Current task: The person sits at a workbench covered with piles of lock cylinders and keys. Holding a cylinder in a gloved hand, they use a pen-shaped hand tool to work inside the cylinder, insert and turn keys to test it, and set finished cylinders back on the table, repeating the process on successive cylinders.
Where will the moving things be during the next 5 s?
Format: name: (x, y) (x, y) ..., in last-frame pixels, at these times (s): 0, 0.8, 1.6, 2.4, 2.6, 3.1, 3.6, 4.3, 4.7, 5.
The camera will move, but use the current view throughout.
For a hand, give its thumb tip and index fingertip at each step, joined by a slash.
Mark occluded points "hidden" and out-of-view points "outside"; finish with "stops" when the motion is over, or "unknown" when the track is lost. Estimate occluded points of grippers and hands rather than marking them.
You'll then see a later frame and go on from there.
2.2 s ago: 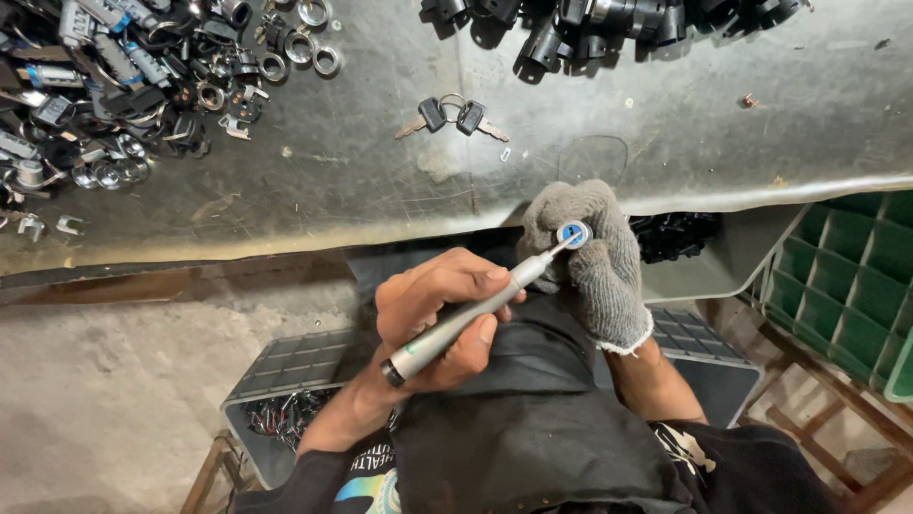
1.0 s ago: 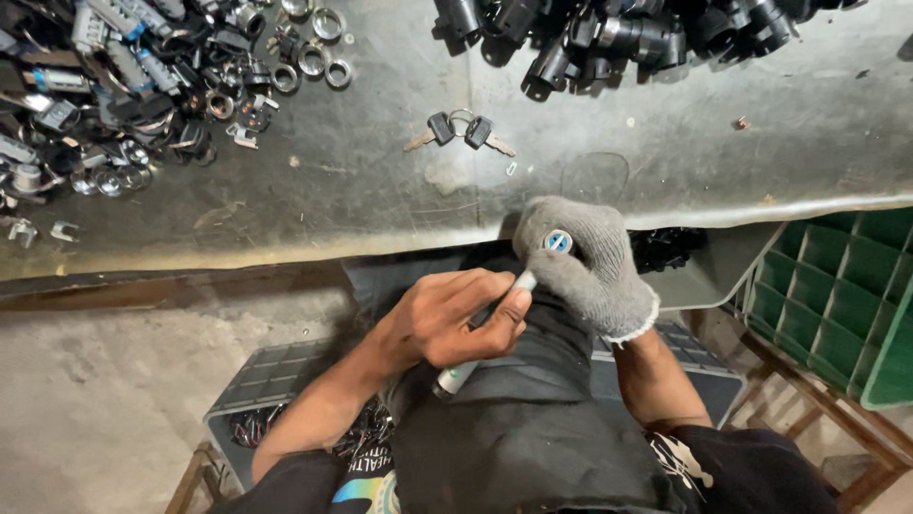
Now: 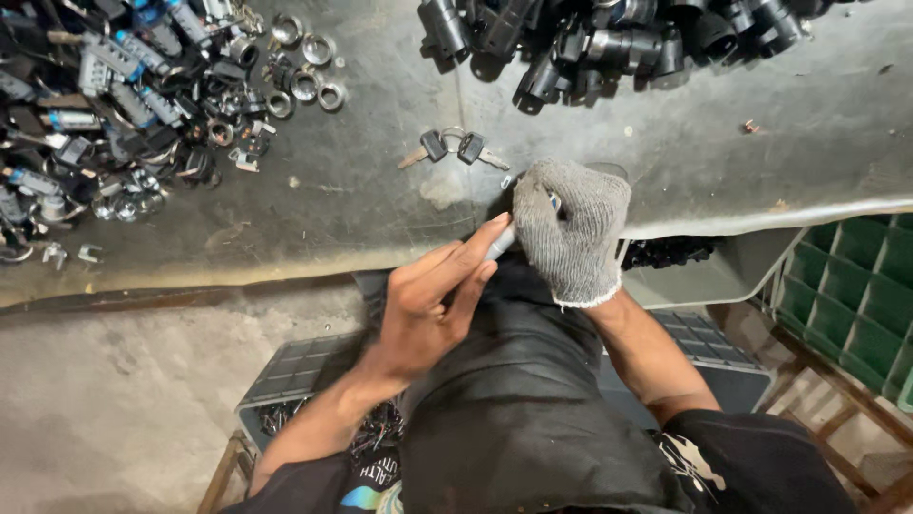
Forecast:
silver pen-shaped hand tool: (482, 263) (479, 267) (474, 249) (460, 262) (461, 255) (473, 256) (459, 249) (462, 255) (464, 239) (440, 256)
black lock cylinder with blue face: (556, 204) (542, 207) (542, 206) (532, 199) (527, 203) (545, 208) (528, 204) (530, 203) (530, 203) (516, 205)
left hand: (493, 263)/(501, 216) (483, 270)/(488, 226) (469, 262)/(486, 214) (461, 267)/(461, 228) (460, 266)/(462, 224) (477, 255)/(485, 216) (467, 247)/(470, 212) (468, 249)/(475, 213) (469, 241)/(470, 207) (452, 255)/(454, 220)
right hand: (521, 184)/(524, 193) (502, 187)/(513, 196) (498, 187)/(501, 190) (484, 173)/(496, 192) (476, 187)/(493, 202) (507, 174)/(506, 196) (492, 166)/(498, 190) (504, 167)/(497, 197) (492, 164)/(489, 189) (466, 183)/(483, 194)

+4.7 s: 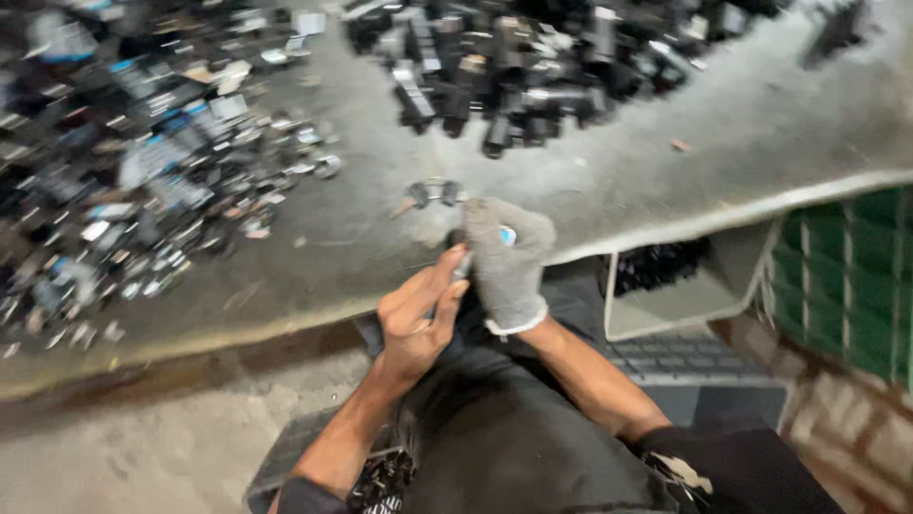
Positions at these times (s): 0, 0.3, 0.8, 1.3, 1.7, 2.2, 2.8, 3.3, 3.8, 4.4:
silver pen-shaped hand tool: (454, 276) (434, 294) (422, 289) (442, 291) (420, 276) (424, 282) (432, 265) (421, 263) stops
black lock cylinder with blue face: (506, 236) (495, 239) (482, 249) (500, 267) (493, 245) (486, 255) (506, 228) (485, 219) (481, 231) (478, 235)
left hand: (458, 278)/(455, 247) (445, 291)/(442, 259) (426, 299)/(432, 260) (437, 297)/(444, 267) (423, 284)/(428, 250) (431, 289)/(435, 262) (433, 272)/(439, 240) (427, 270)/(431, 234) stops
right hand: (467, 207)/(469, 229) (448, 227)/(464, 235) (433, 242)/(452, 247) (447, 252)/(450, 259) (438, 251)/(466, 257) (437, 241)/(459, 256) (456, 239)/(484, 234) (483, 231)/(471, 207) (466, 247)/(459, 213) (464, 237)/(464, 230)

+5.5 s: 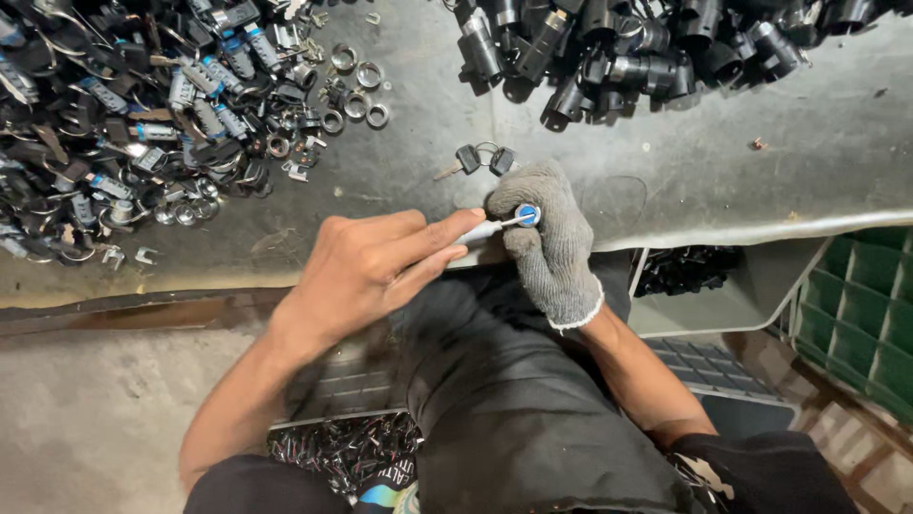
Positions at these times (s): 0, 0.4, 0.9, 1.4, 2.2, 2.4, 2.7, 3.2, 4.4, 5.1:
silver pen-shaped hand tool: (464, 238) (463, 245) (469, 263) (468, 259) (464, 258) (463, 264) (464, 272) (468, 285) (464, 294) (457, 252)
black lock cylinder with blue face: (526, 216) (522, 225) (533, 238) (534, 240) (528, 246) (528, 257) (526, 269) (525, 282) (527, 297) (527, 251)
left hand: (456, 256)/(478, 214) (453, 261)/(479, 220) (472, 273)/(479, 238) (473, 267)/(480, 234) (458, 272)/(474, 237) (460, 276)/(476, 243) (460, 283)/(476, 252) (459, 293)/(476, 261) (460, 309)/(477, 272) (463, 264)/(474, 244)
right hand: (506, 221)/(504, 196) (504, 235)/(500, 215) (488, 215)/(504, 231) (487, 210)/(494, 224) (481, 232)/(488, 239) (481, 252)/(494, 254) (480, 264)/(496, 266) (481, 268)/(500, 280) (482, 284)/(507, 286) (472, 275)/(495, 233)

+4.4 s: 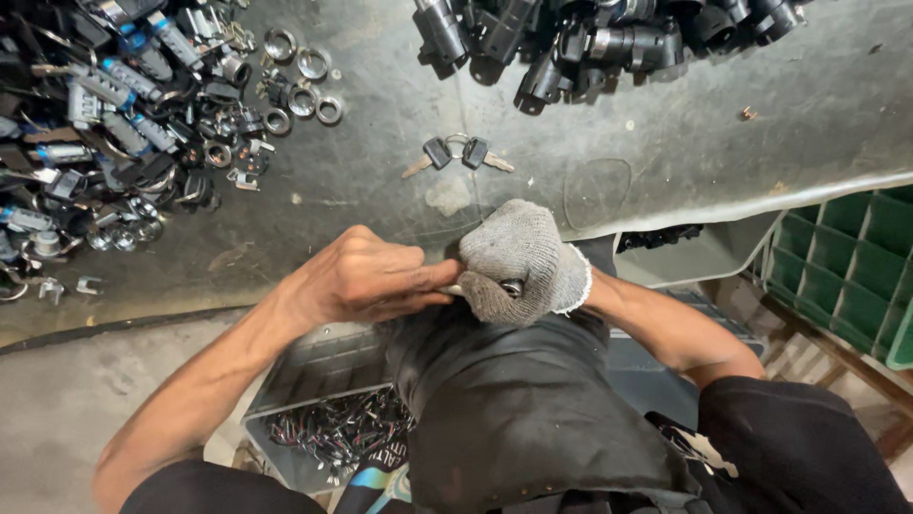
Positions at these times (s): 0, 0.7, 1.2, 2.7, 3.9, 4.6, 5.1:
silver pen-shaped hand tool: (445, 290) (434, 246) (426, 239) (416, 229) (428, 248) (410, 224) (317, 179)
black lock cylinder with blue face: (511, 288) (508, 241) (508, 229) (511, 213) (516, 239) (499, 205) (490, 154)
left hand: (442, 304)/(456, 268) (441, 258)/(451, 236) (444, 250)/(423, 243) (442, 234)/(435, 229) (447, 255)/(444, 243) (441, 226)/(429, 218) (331, 181)/(322, 175)
right hand: (463, 278)/(490, 279) (452, 271)/(472, 223) (459, 279)/(456, 226) (470, 263)/(481, 248) (459, 259)/(488, 259) (457, 254)/(467, 235) (449, 181)/(453, 98)

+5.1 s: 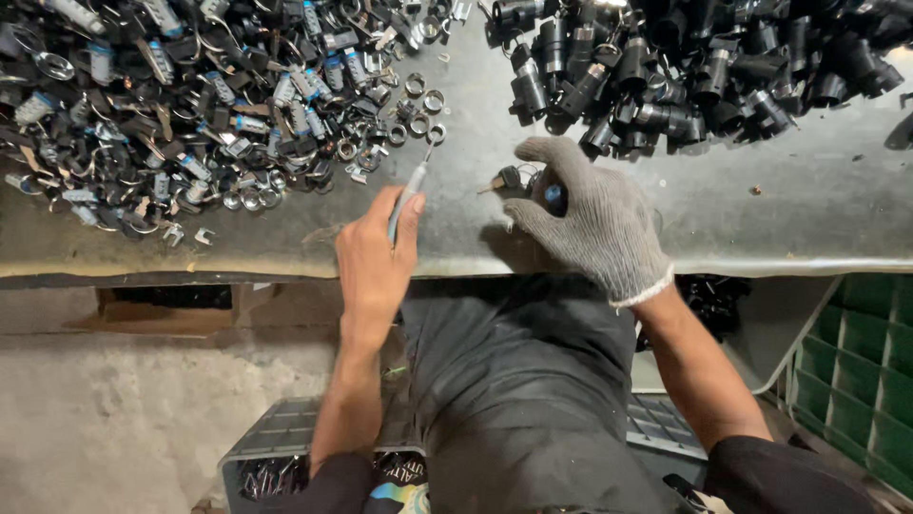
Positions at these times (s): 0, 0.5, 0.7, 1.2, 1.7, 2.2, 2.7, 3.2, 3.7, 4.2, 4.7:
silver pen-shaped hand tool: (408, 197) (514, 178) (526, 189) (538, 228) (550, 239) (514, 261) (455, 286) (481, 336) (533, 332) (530, 325) (521, 320)
black lock cylinder with blue face: (552, 194) (597, 209) (617, 214) (616, 227) (599, 237) (602, 261) (592, 305) (575, 338) (580, 341) (579, 340) hidden
pair of black-headed keys on a ring: (515, 178) (537, 186) (546, 193) (578, 215) (588, 226) (548, 256) hidden hidden hidden hidden hidden
left hand: (420, 199)/(411, 196) (529, 192)/(521, 164) (538, 198)/(530, 175) (571, 227)/(560, 213) (574, 234)/(567, 223) (537, 261)/(530, 214) (439, 282)/(462, 250) (525, 354)/(524, 317) (581, 342)/(567, 312) (580, 337)/(561, 303) (568, 327)/(543, 319)
right hand: (516, 210)/(531, 150) (582, 222)/(599, 177) (601, 222)/(614, 188) (603, 236)/(609, 202) (587, 234)/(592, 211) (583, 278)/(596, 241) (558, 333)/(584, 245) (572, 349)/(549, 301) (585, 352)/(553, 308) (572, 352)/(551, 309) (549, 373)/(538, 352)

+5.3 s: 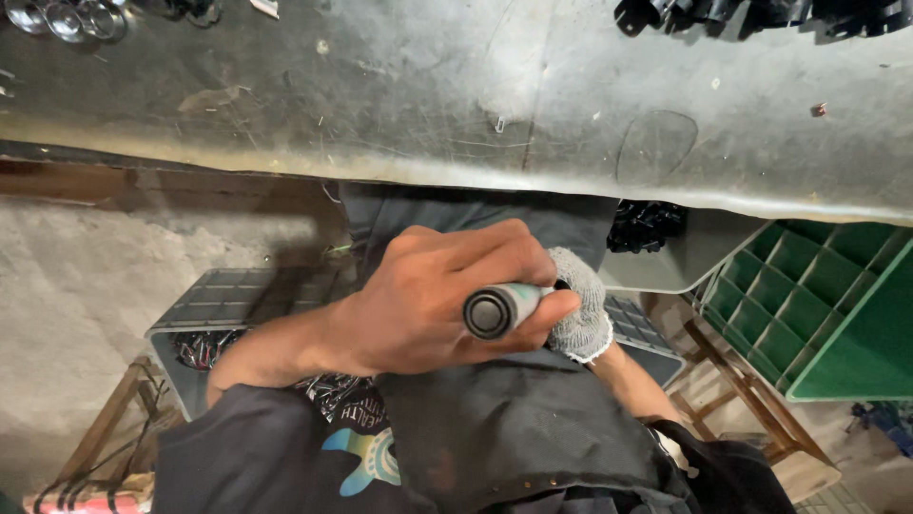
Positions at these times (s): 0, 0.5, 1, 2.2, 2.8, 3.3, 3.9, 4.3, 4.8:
silver pen-shaped hand tool: (505, 306) (515, 314) (522, 282) (216, 235) (380, 185) (427, 188) (408, 159) (431, 163) (434, 162)
left hand: (570, 312)/(534, 285) (569, 305)/(538, 281) (566, 295)/(544, 278) (233, 194)/(263, 206) (446, 161)/(437, 166) (492, 161)/(481, 148) (458, 145)/(456, 117) (492, 154)/(488, 130) (495, 156)/(494, 131)
right hand: (511, 296)/(505, 269) (517, 296)/(513, 268) (523, 294)/(524, 267) unknown

